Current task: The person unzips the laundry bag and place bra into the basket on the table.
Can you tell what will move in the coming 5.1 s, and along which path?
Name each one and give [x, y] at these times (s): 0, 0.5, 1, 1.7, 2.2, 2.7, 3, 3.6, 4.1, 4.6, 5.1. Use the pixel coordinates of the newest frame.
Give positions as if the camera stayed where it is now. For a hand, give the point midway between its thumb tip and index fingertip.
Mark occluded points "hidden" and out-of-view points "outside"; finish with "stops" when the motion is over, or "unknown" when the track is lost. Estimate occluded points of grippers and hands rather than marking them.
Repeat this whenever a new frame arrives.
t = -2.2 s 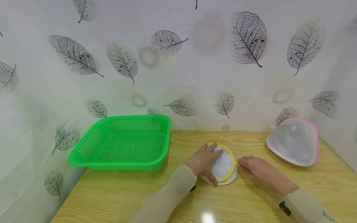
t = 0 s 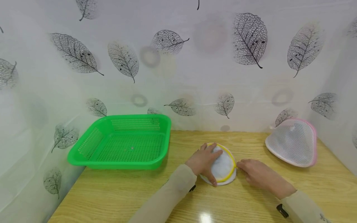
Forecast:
right hand: [242, 172] [243, 173] [243, 173] [242, 175] [242, 176] [241, 176] [241, 177] [240, 177] [241, 167] [239, 163] [238, 162]

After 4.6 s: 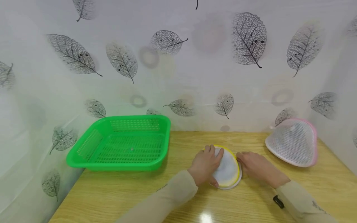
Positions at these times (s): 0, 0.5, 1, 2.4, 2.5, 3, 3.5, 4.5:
right hand: [239, 163] [238, 163] [240, 164] [241, 167] [241, 167] [242, 168] stops

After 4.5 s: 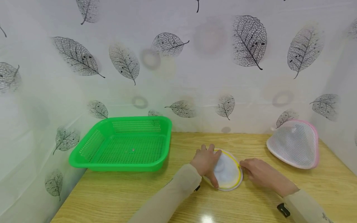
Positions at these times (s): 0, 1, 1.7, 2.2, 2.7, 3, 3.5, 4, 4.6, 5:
left hand: [219, 170] [224, 172] [227, 177] stops

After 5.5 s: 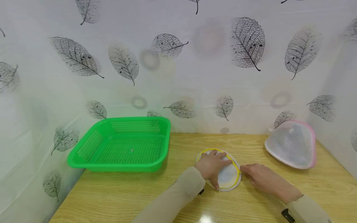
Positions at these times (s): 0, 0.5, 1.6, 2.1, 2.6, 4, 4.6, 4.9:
right hand: [247, 177] [247, 178] [245, 180] [245, 181] [244, 182] [236, 164] stops

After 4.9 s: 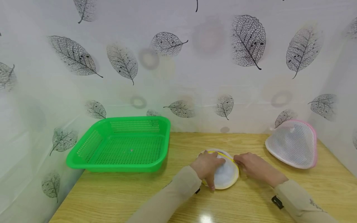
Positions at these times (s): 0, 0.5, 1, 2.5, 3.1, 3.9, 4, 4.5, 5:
right hand: [237, 166] [241, 168] [242, 169] [244, 171] [244, 173] [246, 175] stops

